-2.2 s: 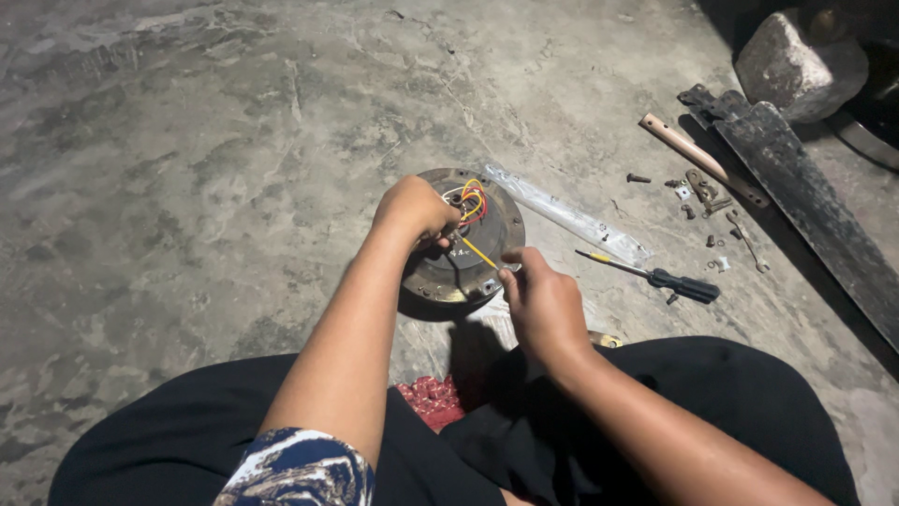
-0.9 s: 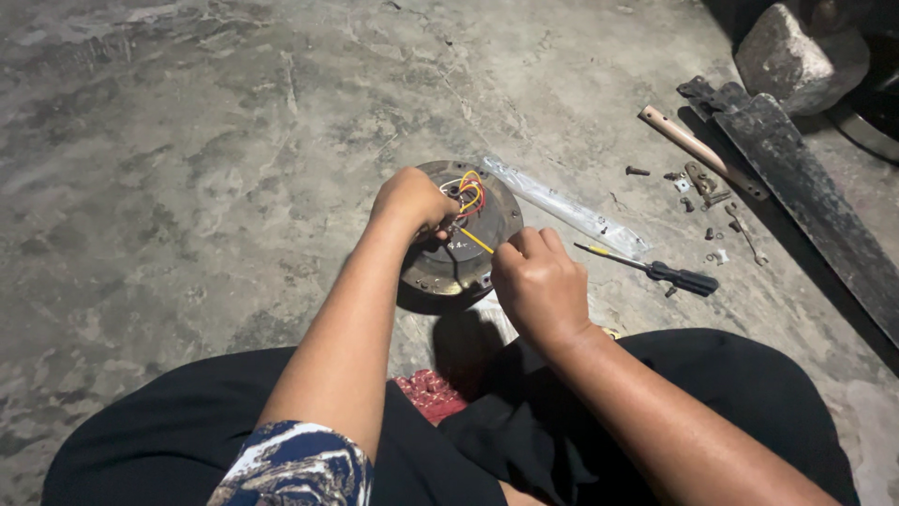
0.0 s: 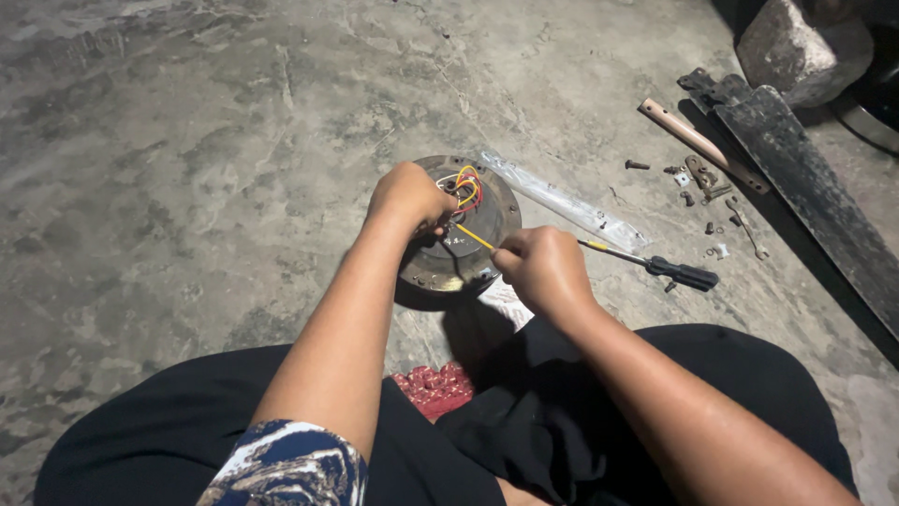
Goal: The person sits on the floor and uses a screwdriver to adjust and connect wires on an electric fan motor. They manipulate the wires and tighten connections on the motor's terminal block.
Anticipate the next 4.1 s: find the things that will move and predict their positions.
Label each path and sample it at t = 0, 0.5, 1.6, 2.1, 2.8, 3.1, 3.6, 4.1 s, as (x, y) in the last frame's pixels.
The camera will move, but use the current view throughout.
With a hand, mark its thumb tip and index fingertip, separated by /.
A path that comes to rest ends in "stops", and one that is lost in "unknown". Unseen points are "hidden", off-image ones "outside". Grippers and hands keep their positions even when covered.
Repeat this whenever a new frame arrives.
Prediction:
right hand: (499, 255)/(502, 258) (489, 267)/(501, 261) (503, 268)/(504, 271) (489, 266)/(499, 265) (491, 258)/(499, 269) (500, 265)/(500, 263) (493, 265)/(498, 258) (481, 259)/(485, 266)

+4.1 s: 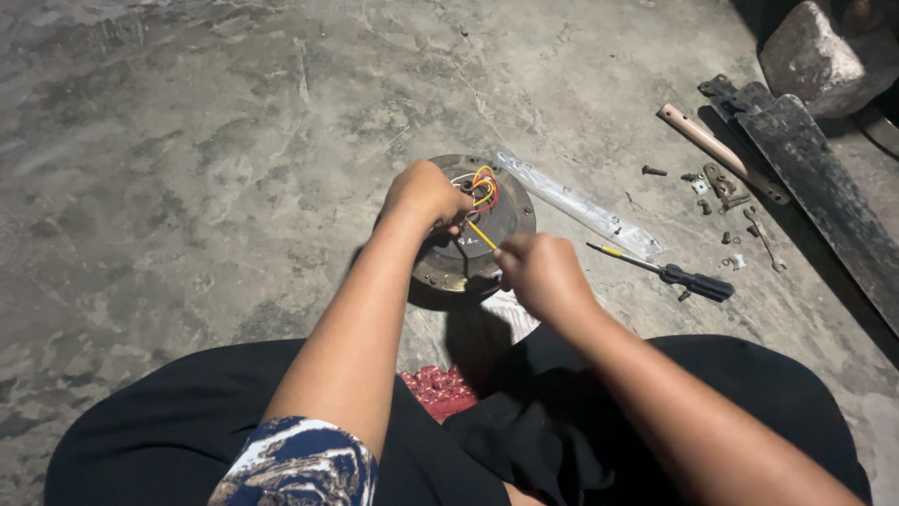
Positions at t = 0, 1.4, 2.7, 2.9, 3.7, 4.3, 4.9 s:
right hand: (497, 253)/(500, 260) (519, 251)/(531, 257) (517, 268)/(517, 263) (509, 251)/(503, 254) (495, 259)/(492, 271) (494, 257)/(499, 282) (523, 265)/(519, 258)

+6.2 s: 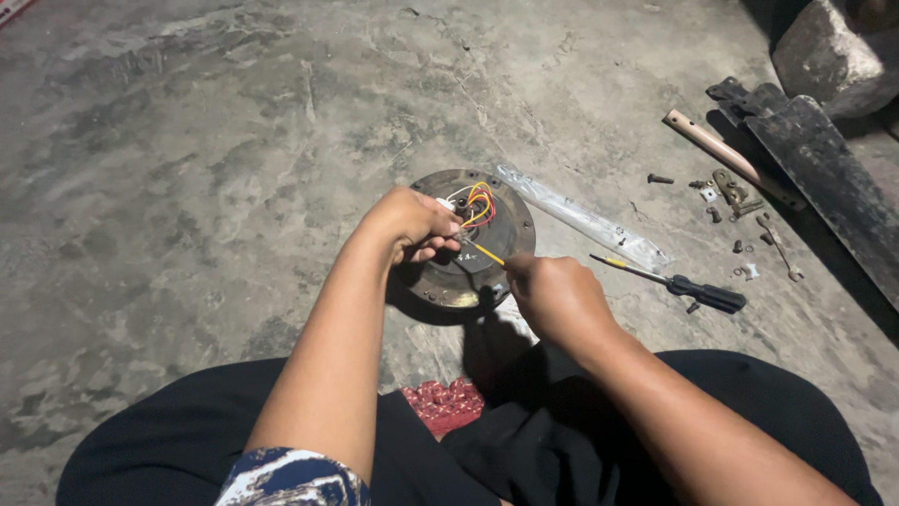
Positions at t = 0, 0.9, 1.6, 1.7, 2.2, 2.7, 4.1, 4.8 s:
yellow-shaft screwdriver with green handle: (501, 263) (500, 263) (502, 283) (495, 267) (491, 274) (501, 285) (501, 261) (490, 275)
right hand: (513, 274)/(510, 272) (517, 277)/(509, 271) (498, 277)/(496, 277) (509, 274)/(511, 267) (490, 281)/(489, 287) (493, 269)/(486, 282) (515, 275)/(514, 278) (495, 273)/(477, 285)

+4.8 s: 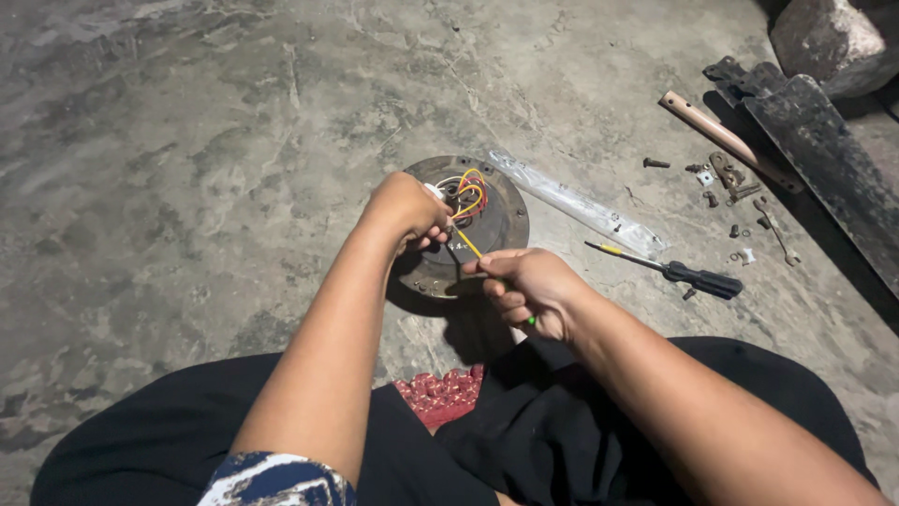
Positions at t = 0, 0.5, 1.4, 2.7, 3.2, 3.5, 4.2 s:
yellow-shaft screwdriver with green handle: (485, 263) (485, 254) (503, 257) (505, 191) (512, 179) (491, 186) (509, 183)
left hand: (450, 221)/(449, 221) (449, 218)/(452, 216) (445, 222)/(450, 214) (439, 249)/(425, 192) (451, 237)/(424, 219) (442, 262)/(422, 239) (463, 229)/(460, 242)
right hand: (490, 261)/(472, 273) (485, 264)/(492, 256) (505, 266)/(511, 282) (486, 201)/(500, 212) (493, 189)/(493, 194) (475, 198)/(473, 204) (488, 173)/(482, 180)

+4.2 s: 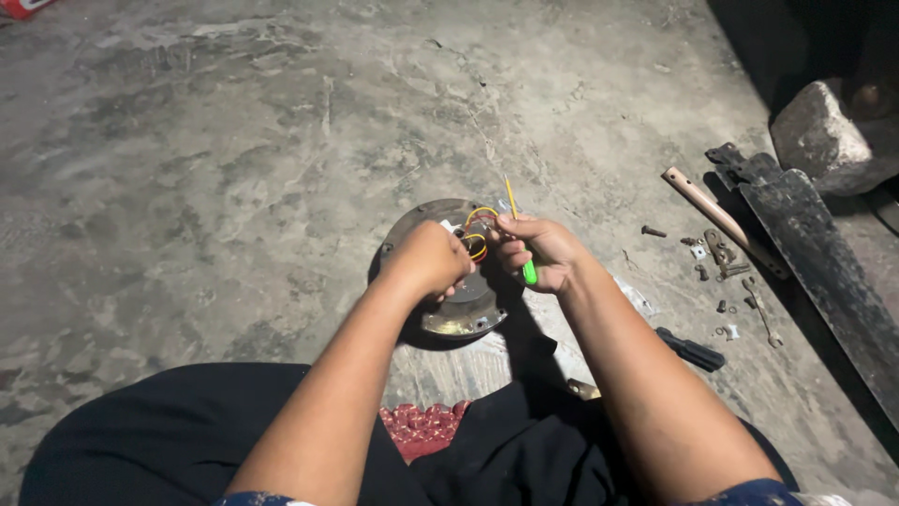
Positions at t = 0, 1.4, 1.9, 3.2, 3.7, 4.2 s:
yellow-shaft screwdriver with green handle: (518, 229) (527, 230) (527, 231) (551, 227) (538, 237) (530, 253)
left hand: (471, 264)/(467, 276) (487, 229)/(486, 235) (488, 226)/(487, 233) (495, 229)/(491, 247) (505, 237)/(500, 247) (506, 238)/(499, 250)
right hand: (501, 217)/(495, 222) (507, 234)/(499, 238) (506, 237)/(503, 241) (522, 244)/(525, 247) (511, 256)/(511, 259) (506, 278)/(521, 283)

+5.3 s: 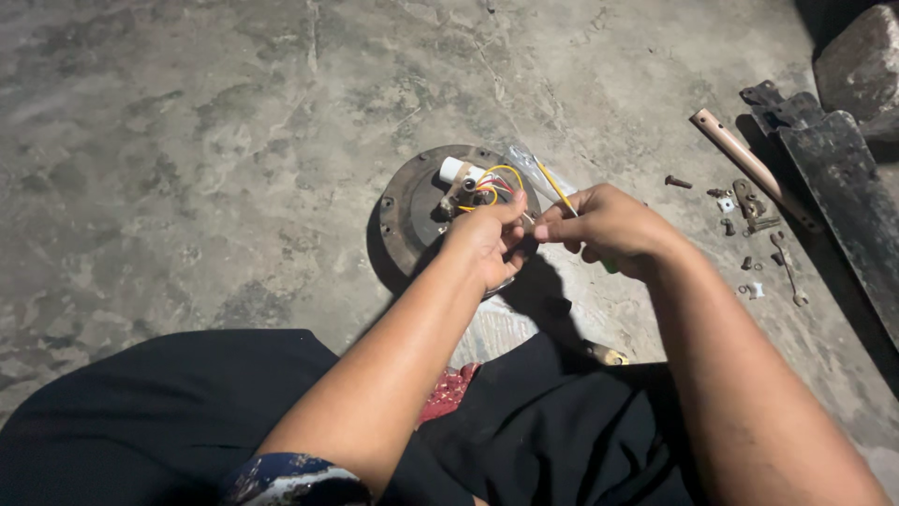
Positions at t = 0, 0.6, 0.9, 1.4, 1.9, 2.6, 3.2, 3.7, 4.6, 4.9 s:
yellow-shaft screwdriver with green handle: (572, 211) (593, 217) (624, 192) (582, 211) (566, 194) (562, 182) (566, 190) (564, 196) (569, 183) (568, 191)
left hand: (523, 192)/(515, 206) (516, 193)/(509, 209) (520, 189)/(516, 207) (512, 190)/(508, 206) (523, 197)/(516, 211) (522, 219)/(524, 219) (515, 202)/(518, 207) stops
right hand: (546, 240)/(545, 240) (583, 247)/(590, 250) (595, 211)/(605, 226) (564, 240)/(569, 247) (528, 218)/(525, 206) (526, 198)/(528, 204) (530, 207)/(547, 215) (526, 201)/(538, 210) (527, 203)/(529, 206) (531, 218)/(536, 221)

